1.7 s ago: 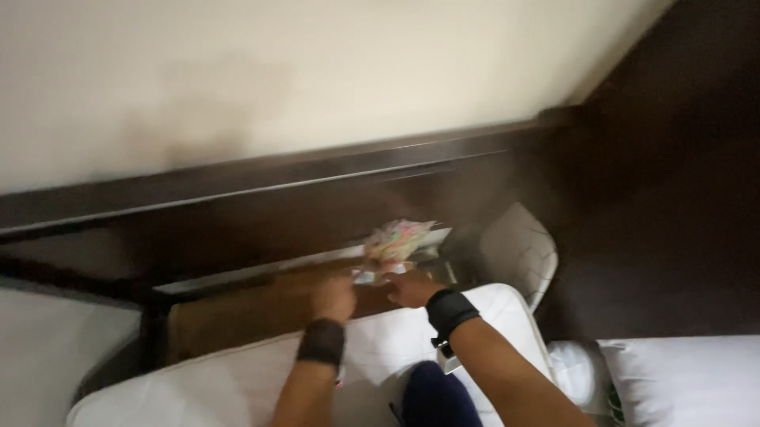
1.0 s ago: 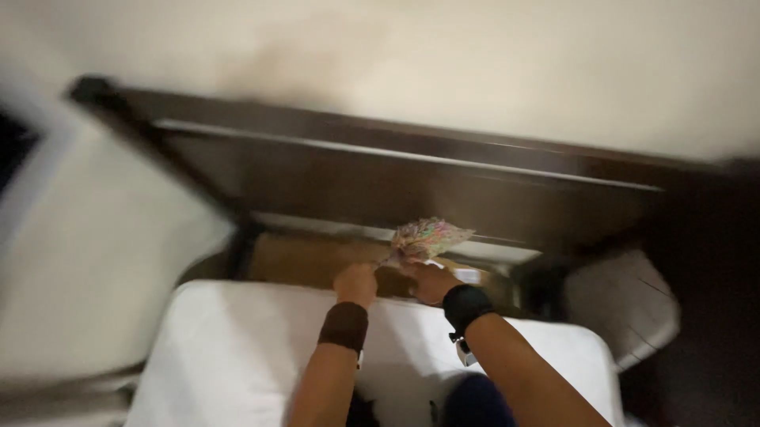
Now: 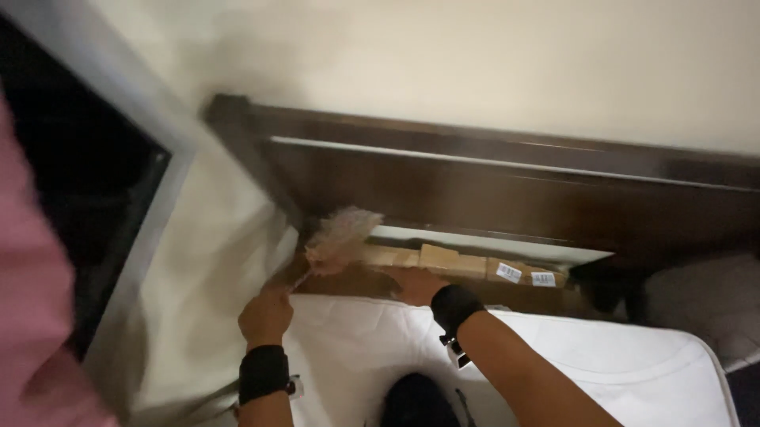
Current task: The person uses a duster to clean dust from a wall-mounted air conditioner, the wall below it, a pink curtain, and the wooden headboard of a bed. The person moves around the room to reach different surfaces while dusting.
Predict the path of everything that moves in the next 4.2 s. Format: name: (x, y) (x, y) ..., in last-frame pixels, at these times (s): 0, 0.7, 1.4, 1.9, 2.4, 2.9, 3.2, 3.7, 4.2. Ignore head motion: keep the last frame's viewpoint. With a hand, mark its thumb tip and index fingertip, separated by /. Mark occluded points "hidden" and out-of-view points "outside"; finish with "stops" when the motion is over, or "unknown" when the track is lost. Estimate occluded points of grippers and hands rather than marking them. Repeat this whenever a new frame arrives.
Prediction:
multicolored fluffy duster with purple handle: (336, 242) (540, 241) (618, 243) (618, 242) (499, 272) (521, 219) (538, 171) (718, 208) (695, 232)
left hand: (282, 295)/(284, 292) (473, 269)/(476, 267) (573, 269)/(561, 277) (553, 277)/(552, 275) (455, 341)/(454, 332) (418, 330)/(415, 316) (452, 300)/(455, 291) (584, 243)/(596, 229) (613, 257)/(612, 249)
right hand: (392, 294)/(381, 266) (512, 293)/(509, 262) (623, 304)/(620, 284) (614, 280)/(595, 269) (541, 293)/(528, 264) (559, 234)/(569, 204) (612, 224)/(640, 188) (690, 261)/(719, 233) (744, 285)/outside

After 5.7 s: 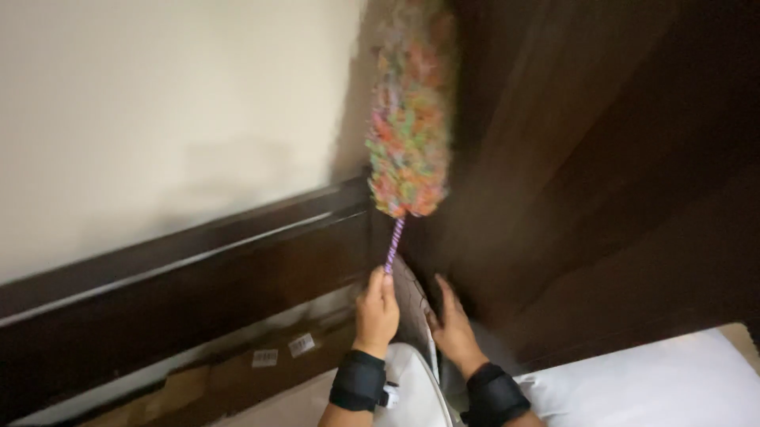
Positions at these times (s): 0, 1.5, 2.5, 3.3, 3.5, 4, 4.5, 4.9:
multicolored fluffy duster with purple handle: (410, 136) (421, 30) (369, 232) (375, 305) (414, 298) (378, 333) (415, 298) (381, 329)
left hand: (391, 280)/(391, 270) (390, 194)/(384, 179) (312, 345)/(314, 336) (255, 363)/(243, 362) (253, 320)/(256, 308) (266, 316)/(275, 308) (277, 296)/(280, 289) (277, 311)/(282, 301)
right hand: (425, 311)/(438, 277) (441, 315)/(458, 278) (441, 339)/(450, 308) (433, 320)/(442, 305) (450, 332)/(455, 313) (471, 390)/(485, 393) (459, 385)/(468, 380) (458, 372)/(473, 365)

